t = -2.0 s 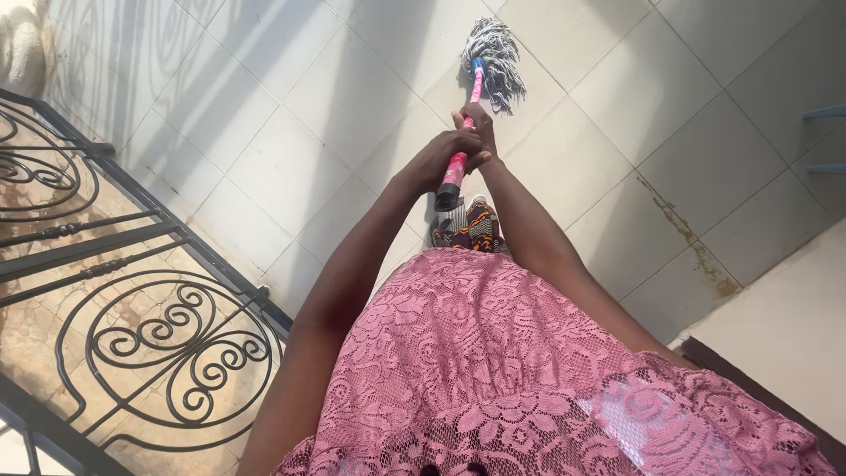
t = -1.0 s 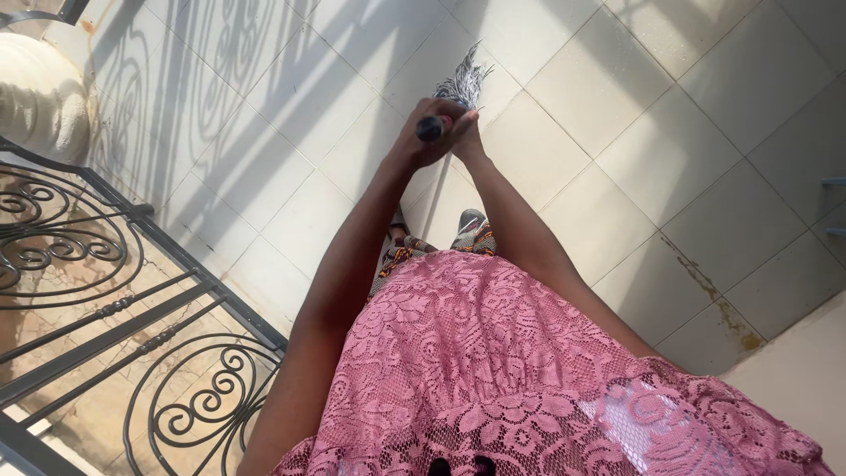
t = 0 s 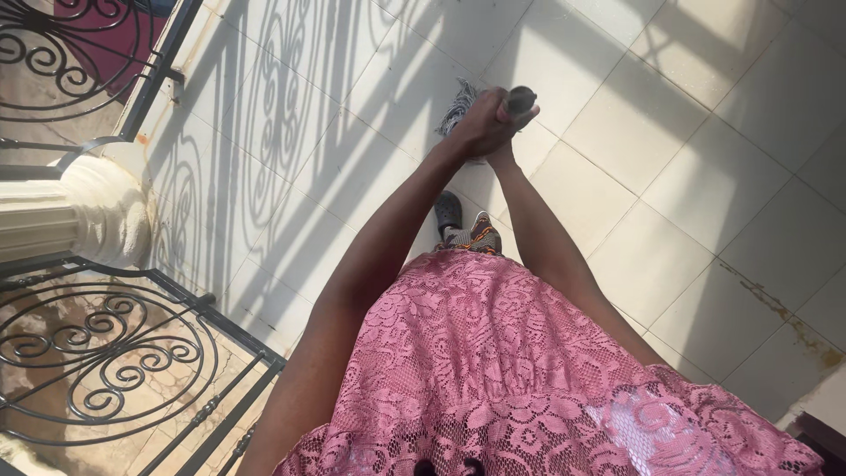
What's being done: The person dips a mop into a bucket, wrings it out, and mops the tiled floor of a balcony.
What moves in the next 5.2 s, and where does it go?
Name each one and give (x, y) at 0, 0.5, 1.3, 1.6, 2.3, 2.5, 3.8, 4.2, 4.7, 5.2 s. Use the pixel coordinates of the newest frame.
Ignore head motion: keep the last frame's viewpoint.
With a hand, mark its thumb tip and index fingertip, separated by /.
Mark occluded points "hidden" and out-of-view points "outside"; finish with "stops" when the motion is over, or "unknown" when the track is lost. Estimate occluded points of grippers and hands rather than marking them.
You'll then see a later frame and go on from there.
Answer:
string mop with pink handle: (486, 111) (503, 105) (406, 62) outside outside outside outside outside outside outside
left hand: (541, 113)/(516, 129) (525, 57)/(508, 85) outside/(401, 20) outside outside outside outside outside outside outside
right hand: (470, 118)/(471, 119) (497, 89)/(500, 92) (418, 53)/(425, 59) outside outside outside outside outside outside outside

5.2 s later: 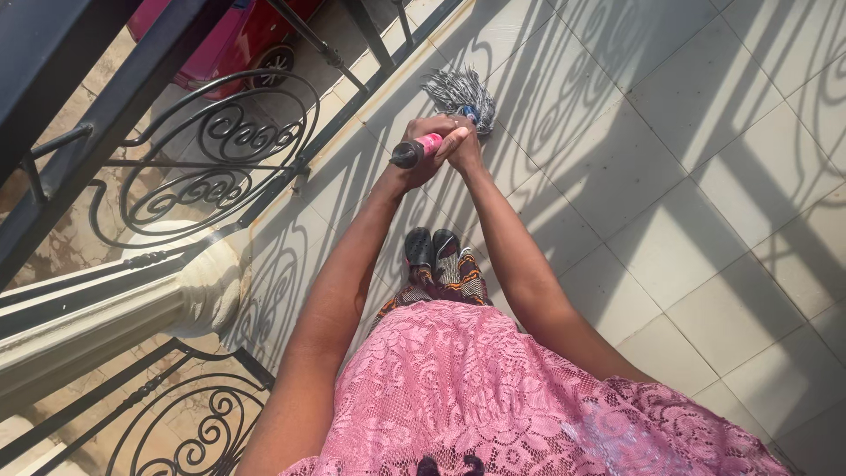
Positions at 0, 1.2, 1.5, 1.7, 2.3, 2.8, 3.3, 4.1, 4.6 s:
string mop with pink handle: (449, 127) (391, 143) (442, 145) (450, 159) (382, 166) (448, 258) (348, 184) (377, 222) (312, 267)
left hand: (463, 131)/(455, 136) (427, 140)/(422, 137) (473, 159)/(453, 163) (471, 166)/(457, 171) (383, 200)/(378, 191) (424, 252)/(428, 260) (366, 221)/(360, 229) (363, 235)/(370, 241) (321, 280)/(325, 280)
right hand: (439, 135)/(442, 126) (386, 134)/(390, 132) (433, 145)/(433, 142) (437, 156)/(434, 151) (379, 169)/(382, 160) (440, 231)/(447, 237) (359, 170)/(358, 168) (372, 209)/(372, 205) (311, 256)/(311, 249)

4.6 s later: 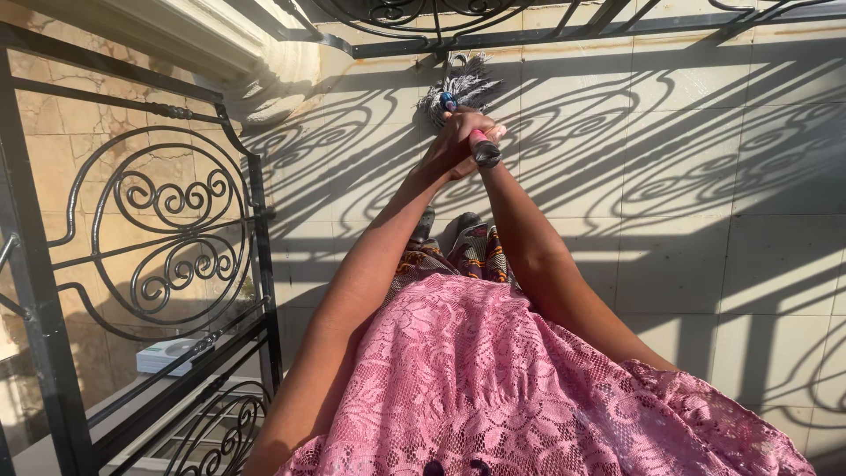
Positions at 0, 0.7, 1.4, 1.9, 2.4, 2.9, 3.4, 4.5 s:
string mop with pink handle: (464, 119) (456, 126) (417, 138) (353, 128) (367, 139) (254, 154) (352, 176) (417, 206)
left hand: (499, 127)/(493, 132) (464, 139)/(456, 143) (443, 144)/(435, 143) (369, 119)/(367, 130) (373, 151)/(377, 158) (248, 138)/(247, 149) (338, 180)/(339, 190) (391, 238)/(394, 240)
right hand: (451, 114)/(452, 109) (440, 110)/(448, 111) (419, 115)/(409, 109) (356, 135)/(361, 127) (368, 129)/(375, 122) (265, 155)/(269, 135) (351, 170)/(351, 170) (404, 201)/(415, 197)

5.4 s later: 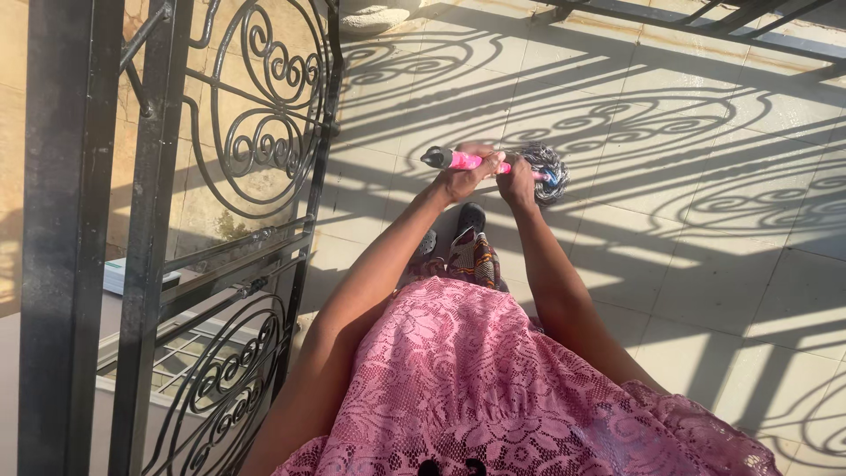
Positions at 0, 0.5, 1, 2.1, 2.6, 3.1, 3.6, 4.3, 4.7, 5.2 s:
string mop with pink handle: (516, 171) (452, 126) (440, 146) (443, 167) (654, 226) (658, 418) outside outside outside outside
left hand: (501, 155)/(500, 169) (474, 166)/(462, 174) (420, 160)/(423, 161) (406, 157)/(410, 173) (514, 213)/(518, 177) (610, 334)/(627, 313) outside outside outside outside
right hand: (496, 159)/(501, 159) (434, 125)/(447, 127) (423, 150)/(425, 141) (425, 158)/(432, 157) (700, 207)/(676, 214) (727, 462)/(694, 453) outside outside outside outside

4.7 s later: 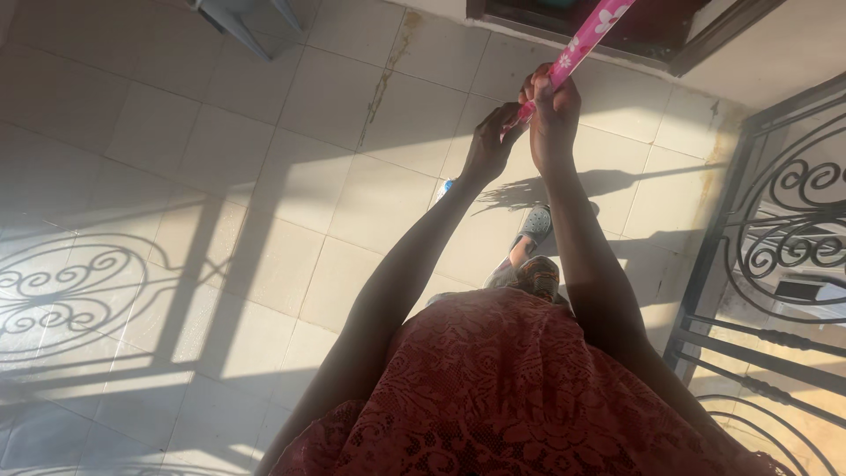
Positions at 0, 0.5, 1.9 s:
string mop with pink handle: (531, 106) outside outside
left hand: (525, 119)/(523, 105) outside outside
right hand: (544, 77)/(534, 81) outside outside

